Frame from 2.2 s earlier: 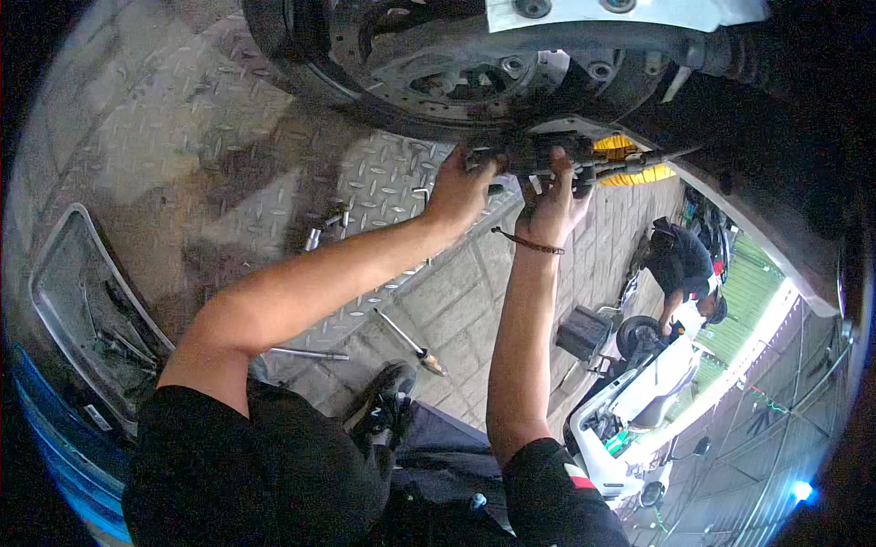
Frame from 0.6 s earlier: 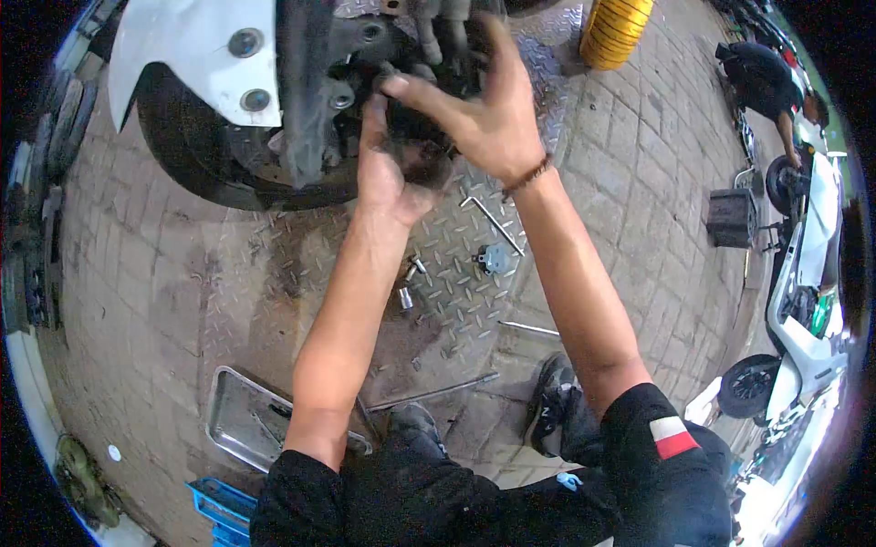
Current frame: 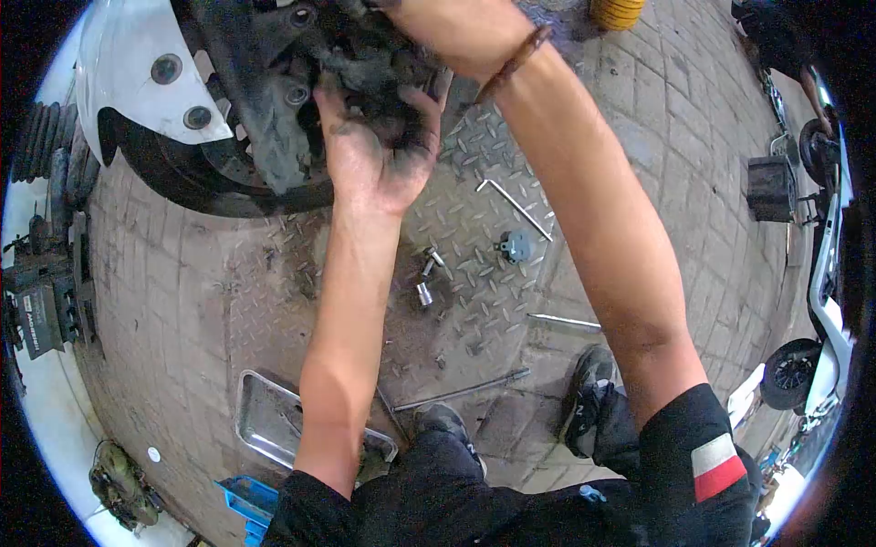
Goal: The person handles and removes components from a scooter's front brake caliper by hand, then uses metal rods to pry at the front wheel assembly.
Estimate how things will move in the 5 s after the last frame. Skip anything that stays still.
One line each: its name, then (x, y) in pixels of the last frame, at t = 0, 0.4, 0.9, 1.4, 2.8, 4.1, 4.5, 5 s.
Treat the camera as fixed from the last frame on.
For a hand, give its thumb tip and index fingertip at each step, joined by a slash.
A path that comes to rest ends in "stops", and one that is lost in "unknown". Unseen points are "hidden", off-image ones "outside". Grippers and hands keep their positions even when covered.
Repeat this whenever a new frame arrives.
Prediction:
black brake caliper: (370, 82) (370, 86) (371, 83) (373, 81) hidden (344, 34) (344, 40) hidden
small steel bolt: (437, 257) (437, 257) (437, 257) hidden hidden (240, 48) (243, 60) hidden
left hand: (325, 68)/(384, 42) (328, 76)/(391, 46) (326, 74)/(408, 44) (319, 70)/(385, 32) (308, 85)/(384, 42) (304, 76)/(382, 39) (302, 77)/(380, 39) (316, 75)/(376, 37)
right hand: outside outside (465, 277)/(467, 252) (450, 221)/(455, 205) (304, 59)/(311, 20) (291, 41)/(332, 20) (285, 31)/(322, 12) (284, 25)/outside

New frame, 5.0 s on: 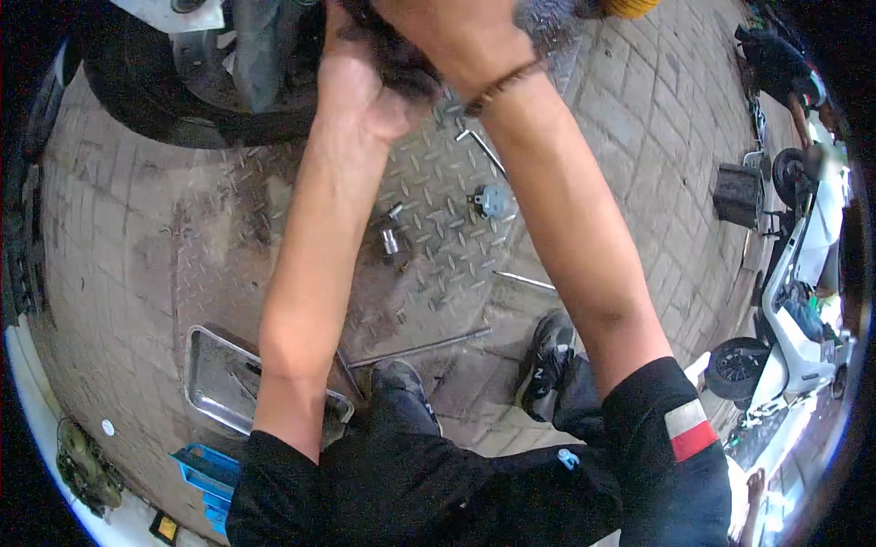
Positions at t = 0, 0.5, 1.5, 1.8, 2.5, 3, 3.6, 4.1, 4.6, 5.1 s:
small steel bolt: (394, 211) (394, 211) (447, 133) (481, 87) (289, 30) outside (294, 5) outside hidden hidden
left hand: outside outside outside outside (343, 6)/outside (340, 1)/outside (336, 0)/outside outside outside outside
right hand: outside outside (393, 228)/(395, 208) (473, 129)/(486, 91) (297, 38)/(325, 9) (303, 32)/(332, 18) (297, 2)/(346, 17) (300, 6)/(346, 24) outside/(343, 29) (303, 16)/(350, 24)

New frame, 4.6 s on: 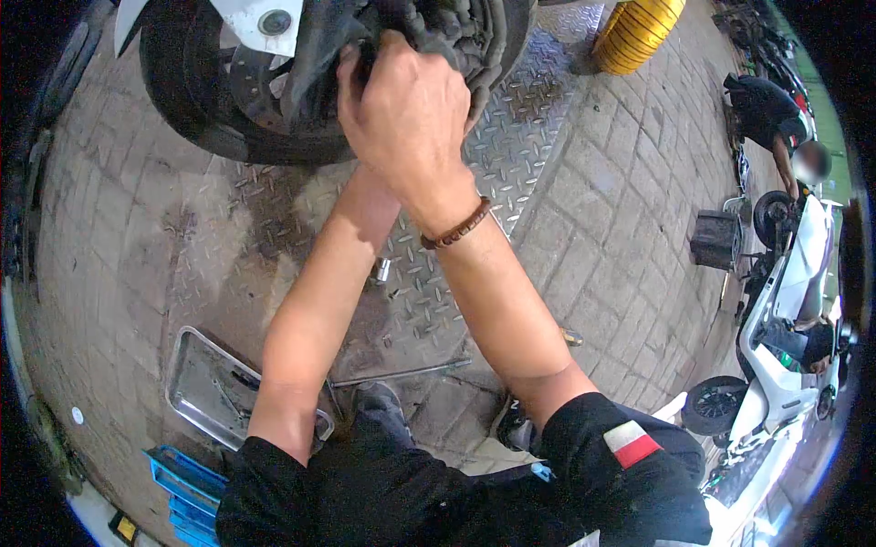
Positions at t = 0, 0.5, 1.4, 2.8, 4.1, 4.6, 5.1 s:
black brake caliper: (438, 38) hidden hidden (460, 16) stops
left hand: (390, 43)/(453, 56) (394, 42)/(458, 58) (391, 42)/(465, 62) outside outside outside outside
right hand: (357, 50)/(383, 81) (355, 64)/(389, 78) (352, 63)/(387, 68) outside outside outside outside

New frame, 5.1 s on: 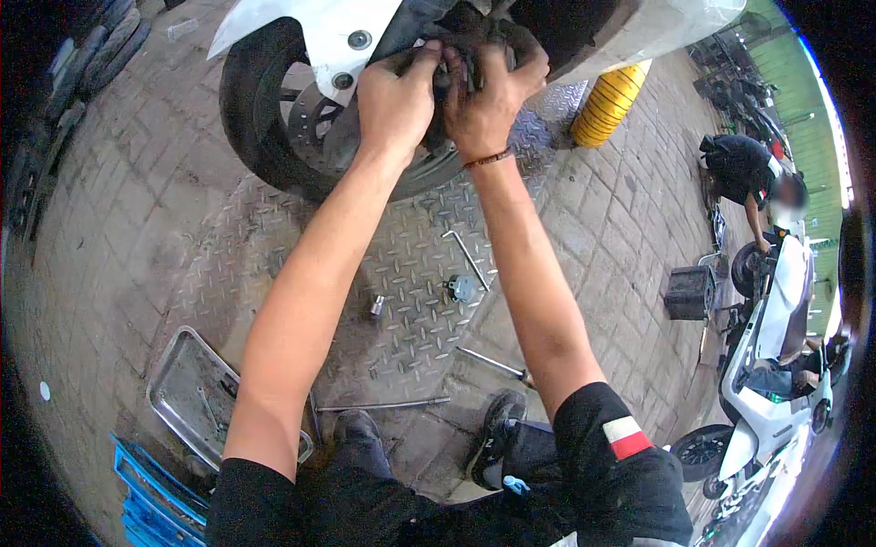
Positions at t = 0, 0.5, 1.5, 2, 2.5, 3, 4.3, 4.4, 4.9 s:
steel T-handle socket wrench: (378, 405) (378, 405) (378, 405) (378, 405) (378, 405) (374, 407) (572, 241) (563, 241) (564, 234)

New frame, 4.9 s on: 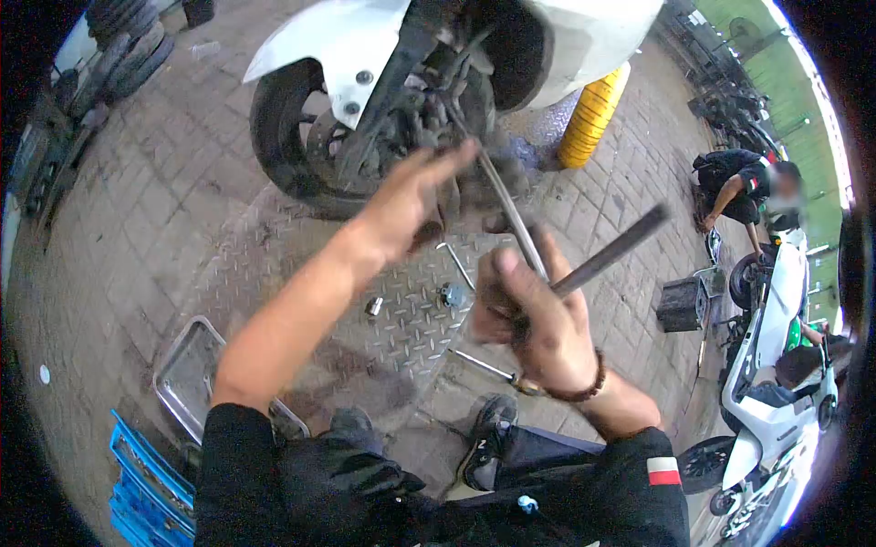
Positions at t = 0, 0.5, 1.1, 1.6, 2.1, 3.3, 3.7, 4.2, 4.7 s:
steel T-handle socket wrench: (509, 212) (463, 236) (446, 216) (452, 211) (447, 217) (457, 212) (459, 208) (450, 211) (450, 196)
left hand: (471, 145)/(492, 157) (474, 157)/(474, 165) (487, 151)/(480, 167) (490, 147)/(490, 164) (488, 146)/(485, 159) (483, 136)/(486, 144) (488, 137)/(489, 149) (466, 137)/(471, 140) (471, 133)/(478, 149)
right hand: (501, 258)/(482, 238) (562, 345)/(602, 278) (546, 322)/(601, 305) (539, 296)/(527, 332) (516, 311)/(474, 334) (591, 359)/(614, 347) (593, 370)/(621, 339) (521, 336)/(576, 308) (521, 300)/(527, 304)

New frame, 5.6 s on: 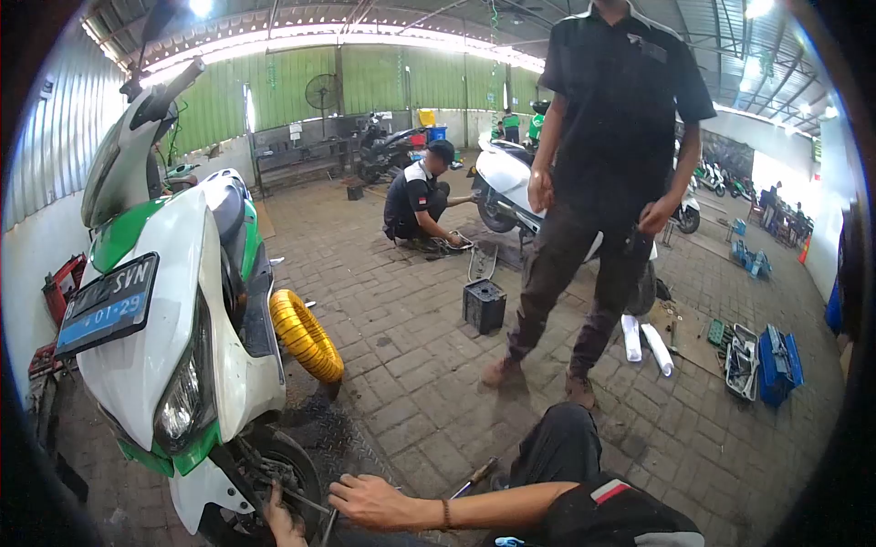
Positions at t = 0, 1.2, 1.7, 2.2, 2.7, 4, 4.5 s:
left hand: (271, 480)/(282, 476) (269, 480)/(283, 473) (266, 480)/(279, 473) (264, 476)/(276, 471) (263, 474)/(277, 470) (241, 466)/(246, 457) (238, 467)/(243, 460)
right hand: (335, 513)/(338, 498) (333, 510)/(347, 505) (332, 517)/(324, 502) (351, 514)/(335, 487) (322, 507)/(323, 492) (325, 514)/(320, 508) (342, 510)/(334, 506)

